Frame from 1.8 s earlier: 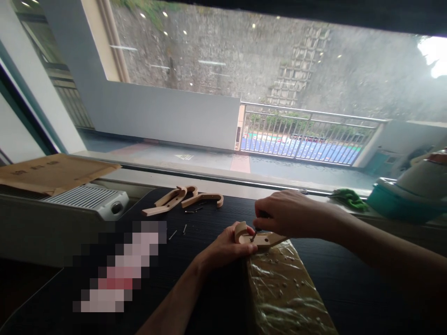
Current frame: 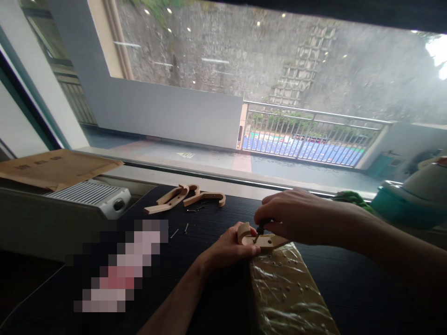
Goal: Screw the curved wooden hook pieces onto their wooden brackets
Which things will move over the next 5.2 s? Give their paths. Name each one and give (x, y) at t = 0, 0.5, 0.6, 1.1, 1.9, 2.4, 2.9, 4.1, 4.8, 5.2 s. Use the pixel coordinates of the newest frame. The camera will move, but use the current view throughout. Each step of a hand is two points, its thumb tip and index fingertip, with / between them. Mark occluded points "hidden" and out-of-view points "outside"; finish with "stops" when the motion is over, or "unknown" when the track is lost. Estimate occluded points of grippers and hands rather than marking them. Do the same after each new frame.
right hand: (270, 226)/(266, 234) (254, 210)/(267, 216) (256, 218)/(266, 221) (267, 226)/(268, 234) (257, 218)/(264, 225) (266, 224)/(268, 230) (261, 219)/(265, 222) (262, 223)/(267, 231) (265, 219)/(266, 224) (259, 212)/(266, 219)

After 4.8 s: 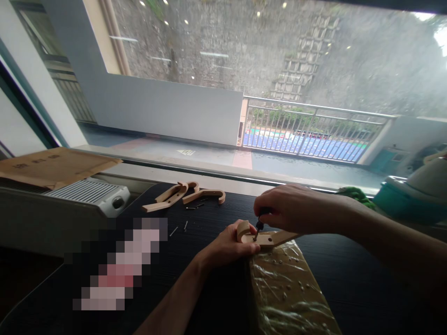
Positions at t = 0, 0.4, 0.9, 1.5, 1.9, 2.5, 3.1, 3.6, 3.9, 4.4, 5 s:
black-handled screwdriver: (261, 221) (261, 220) (259, 226) (261, 224) (261, 220) (260, 224) (262, 222) (258, 214) (321, 196) (308, 218) (328, 225)
curved wooden hook: (265, 239) (266, 239) (265, 239) (266, 240) (266, 240) (265, 239) (266, 239) (266, 238) (267, 240) (265, 235) (267, 221)
tape-wrapped block: (288, 289) (288, 289) (288, 289) (288, 289) (288, 289) (288, 289) (288, 289) (288, 289) (288, 289) (282, 269) (280, 246)
left hand: (259, 249)/(257, 237) (259, 249)/(256, 237) (259, 249)/(257, 236) (259, 250)/(257, 236) (259, 250)/(256, 237) (259, 249)/(256, 238) (259, 250)/(256, 237) (258, 250)/(257, 237) (257, 256)/(257, 233) (262, 248)/(261, 229) (264, 243)/(245, 207)
right hand: (265, 217)/(266, 222) (259, 209)/(267, 217) (262, 222)/(267, 228) (266, 216)/(267, 224) (256, 209)/(262, 215) (261, 217)/(267, 226) (266, 218)/(267, 223) (248, 211)/(258, 217) (297, 196)/(296, 202) (288, 213)/(284, 220) (304, 213)/(297, 215)

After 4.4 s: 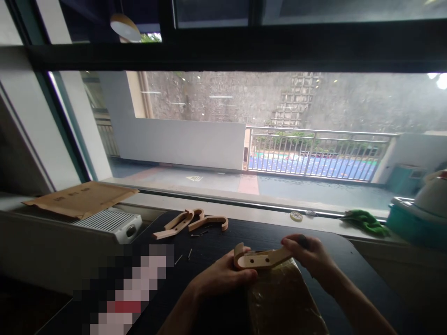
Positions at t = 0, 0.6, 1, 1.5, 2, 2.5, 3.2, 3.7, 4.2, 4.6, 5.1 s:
black-handled screwdriver: (302, 243) (319, 249) (313, 248) (293, 255) (324, 282) (293, 318) (277, 294) (272, 287) (287, 298) (268, 284) (270, 285)
curved wooden hook: (263, 261) (264, 246) (263, 243) (246, 246) (259, 267) (261, 269) stops
tape-wrapped block: (281, 298) (277, 273) (274, 276) (269, 270) (264, 238) stops
left hand: (258, 273)/(260, 255) (261, 269)/(245, 233) (260, 260)/(251, 236) (228, 229)/(236, 231) (249, 254)/(231, 219) (256, 259)/(254, 240) (254, 258)/(253, 237) (255, 257)/(252, 238) (253, 259)/(250, 238) stops
right hand: (283, 238)/(282, 246) (296, 237)/(292, 240) (297, 237)/(292, 231) (280, 271)/(272, 243) (315, 277)/(309, 264) (299, 330)/(285, 301) (288, 313)/(273, 287) (302, 314)/(271, 286) (281, 297)/(271, 286) (280, 308)/(263, 282) (283, 306)/(265, 283)

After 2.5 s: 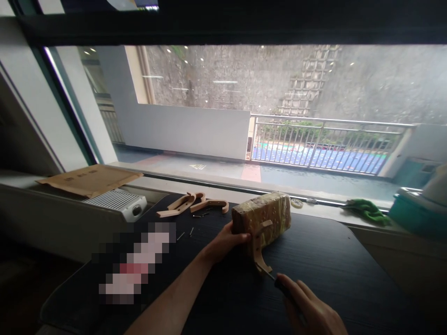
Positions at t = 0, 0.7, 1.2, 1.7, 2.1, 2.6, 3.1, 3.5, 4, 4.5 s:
black-handled screwdriver: (285, 289) (271, 269) (267, 263) (280, 273) (263, 260) (264, 261) (272, 265) (267, 267) (272, 265) (266, 263)
right hand: (289, 299)/(278, 275) (280, 284)/(268, 263) (293, 286)/(265, 262) (275, 271)/(266, 262) (272, 280)/(258, 258) (276, 279)/(260, 259) (269, 266)/(260, 258) (274, 278)/(259, 260) (268, 263)/(261, 259) (281, 278)/(268, 273)

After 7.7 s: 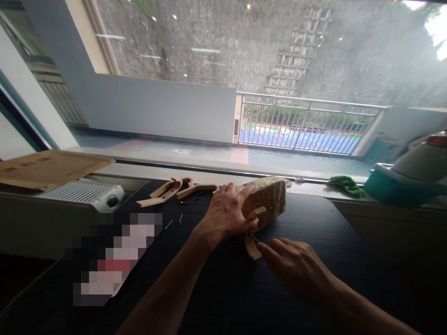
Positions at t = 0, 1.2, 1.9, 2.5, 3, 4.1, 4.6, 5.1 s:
black-handled screwdriver: (261, 243) (270, 248) (271, 250) (259, 245) (266, 245) (258, 243) (266, 246) (262, 246)
left hand: (257, 221)/(255, 188) (255, 224)/(255, 191) (256, 224)/(254, 191) (246, 223)/(252, 190) (248, 213)/(253, 193) stops
right hand: (271, 258)/(258, 255) (268, 250)/(259, 244) (267, 252)/(257, 245) (280, 260)/(258, 244) (266, 250)/(258, 243) (274, 260)/(255, 243) (264, 246)/(257, 243) (277, 259)/(262, 250)

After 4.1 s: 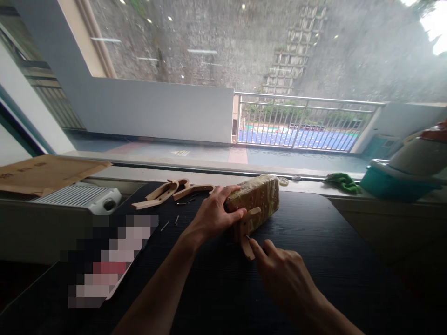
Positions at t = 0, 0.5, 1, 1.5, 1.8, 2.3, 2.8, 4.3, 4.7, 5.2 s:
black-handled screwdriver: (253, 241) (261, 244) (257, 245) (262, 248) (265, 253) (262, 247) (258, 245) (265, 256) (256, 247) (258, 247)
right hand: (269, 258)/(250, 241) (259, 244)/(252, 242) (272, 257)/(257, 248) (262, 246)/(255, 244) (271, 262)/(258, 245) (264, 246)/(257, 247) (279, 260)/(257, 248) (266, 262)/(255, 246) (267, 259)/(254, 253) (274, 264)/(255, 247)

